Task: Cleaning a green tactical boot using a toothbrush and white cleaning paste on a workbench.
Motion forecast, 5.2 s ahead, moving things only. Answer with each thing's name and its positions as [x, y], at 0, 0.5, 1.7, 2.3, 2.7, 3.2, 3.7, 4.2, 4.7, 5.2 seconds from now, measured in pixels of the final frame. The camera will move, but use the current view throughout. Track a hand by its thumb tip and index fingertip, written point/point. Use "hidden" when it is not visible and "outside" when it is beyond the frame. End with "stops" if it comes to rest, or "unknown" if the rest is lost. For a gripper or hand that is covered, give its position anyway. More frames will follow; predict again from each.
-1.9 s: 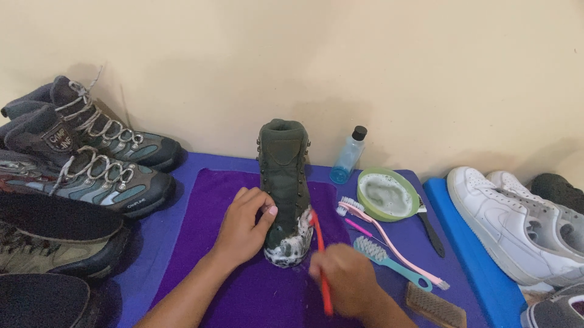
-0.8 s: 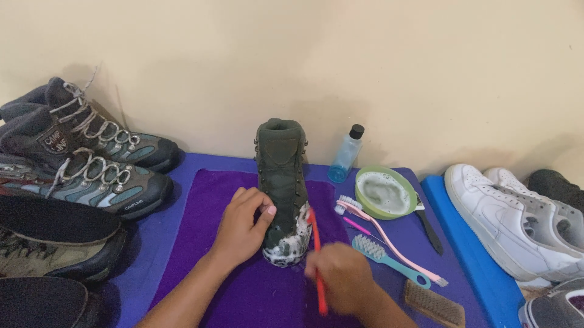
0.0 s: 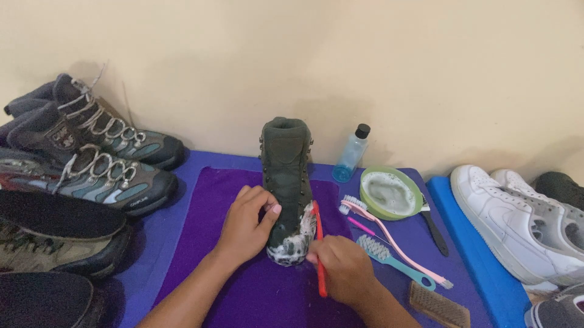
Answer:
red toothbrush: [319, 246] [320, 250] [323, 248] [319, 255] [313, 268] [317, 257] [319, 256] [313, 269] [317, 263] [405, 204]
right hand: [308, 254]/[312, 254] [312, 263]/[313, 258] [318, 262]/[318, 263] [319, 276]/[316, 274] [300, 291]/[312, 288] [319, 281]/[314, 279] [296, 273]/[321, 272] [290, 302]/[314, 297] [296, 279]/[317, 282] [399, 198]/[401, 196]

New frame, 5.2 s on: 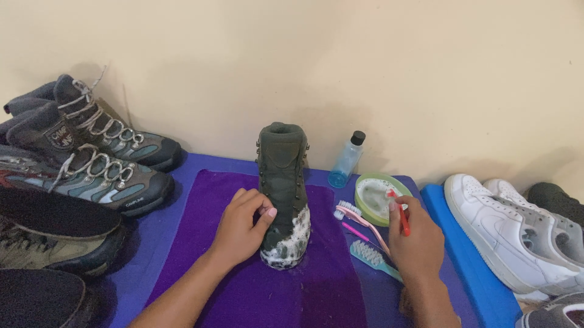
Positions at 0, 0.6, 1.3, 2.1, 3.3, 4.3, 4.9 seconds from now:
red toothbrush: [400, 211] [395, 214] [364, 238] [326, 249] [343, 252] [337, 234] [325, 233]
left hand: [275, 208]/[268, 217] [274, 209]/[269, 217] [266, 223]/[267, 210] [267, 221]/[269, 210] [268, 221]/[270, 211] [264, 226]/[265, 212] [266, 226]/[266, 207]
right hand: [393, 205]/[395, 203] [388, 209]/[392, 210] [364, 237]/[365, 230] [317, 251]/[314, 245] [343, 239]/[339, 248] [339, 225]/[345, 232] [327, 227]/[330, 235]

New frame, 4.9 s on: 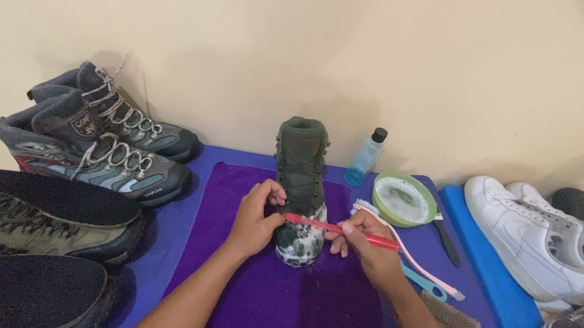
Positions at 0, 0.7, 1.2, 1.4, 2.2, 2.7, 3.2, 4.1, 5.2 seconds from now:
red toothbrush: [341, 231] [343, 233] [347, 228] [358, 232] [353, 236] [347, 236] [350, 233] [351, 243] [440, 215]
right hand: [344, 225]/[346, 233] [343, 226]/[349, 233] [350, 225]/[354, 227] [359, 230]/[364, 228] [358, 236]/[361, 234] [346, 231]/[349, 235] [354, 224]/[352, 233] [347, 233]/[347, 242] [438, 201]/[430, 206]

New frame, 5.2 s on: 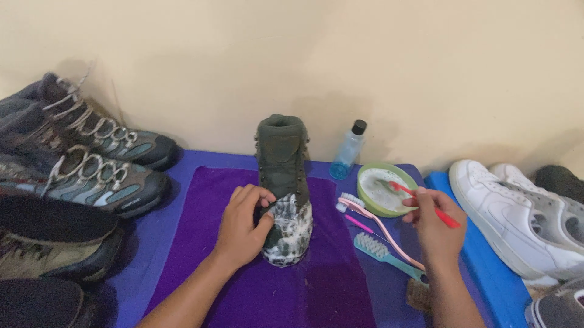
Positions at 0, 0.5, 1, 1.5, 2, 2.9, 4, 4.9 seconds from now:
red toothbrush: [422, 202] [418, 205] [400, 207] [336, 229] [331, 222] [333, 223] [343, 234] [335, 241]
left hand: [268, 213]/[273, 201] [268, 211]/[275, 206] [268, 214]/[273, 207] [265, 215]/[274, 211] [266, 216]/[271, 202] [280, 239]/[275, 229] [271, 214]/[272, 212] [273, 215]/[273, 213]
right hand: [420, 188]/[413, 194] [419, 190]/[406, 197] [413, 194]/[396, 197] [342, 221]/[328, 224] [339, 213]/[322, 217] [330, 218]/[325, 218] [340, 230]/[340, 233] [334, 233]/[336, 239]

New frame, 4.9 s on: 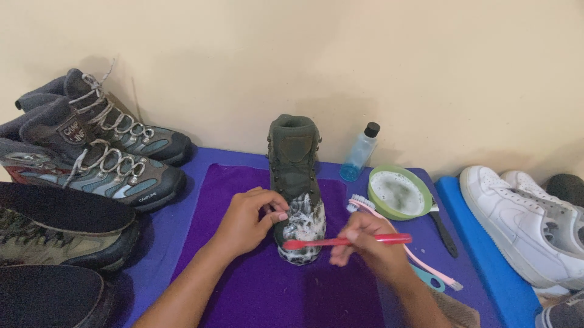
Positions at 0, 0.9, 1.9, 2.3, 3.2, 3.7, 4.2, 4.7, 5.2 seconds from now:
red toothbrush: [347, 241] [347, 238] [359, 239] [359, 234] [425, 209] [433, 206] [348, 235] [358, 242] [354, 245]
right hand: [346, 234]/[347, 239] [348, 230]/[349, 238] [361, 231]/[364, 237] [359, 227]/[359, 232] [416, 203]/[416, 200] [432, 193]/[428, 196] [348, 237]/[339, 229] [359, 236]/[353, 240] [356, 237]/[354, 244]

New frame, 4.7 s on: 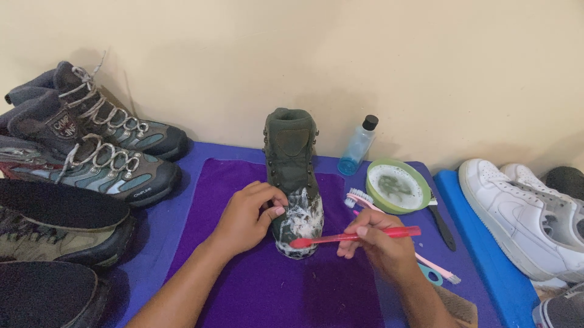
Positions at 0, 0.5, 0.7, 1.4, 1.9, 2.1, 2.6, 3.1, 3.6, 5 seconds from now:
green tactical boot: [293, 182] [293, 183] [294, 183] [293, 183] [293, 183] [294, 182] [295, 183] [296, 179] [296, 141] [284, 204]
red toothbrush: [356, 237] [351, 240] [347, 246] [349, 248] [354, 257] [343, 259] [426, 205] [428, 203] [427, 204] [389, 217]
left hand: [281, 208]/[284, 208] [282, 209]/[284, 208] [281, 208]/[285, 208] [283, 209]/[285, 208] [283, 208]/[286, 209] [284, 207]/[287, 208] [282, 169]/[286, 119] [276, 156]/[278, 136] [288, 119]/[270, 99] [270, 164]/[261, 135]
right hand: [357, 231]/[351, 235] [354, 232]/[352, 239] [347, 237]/[342, 242] [346, 243]/[340, 247] [348, 255]/[343, 260] [336, 256]/[328, 259] [420, 195]/[412, 198] [427, 192]/[419, 193] [425, 192]/[416, 196] [403, 208]/[387, 213]

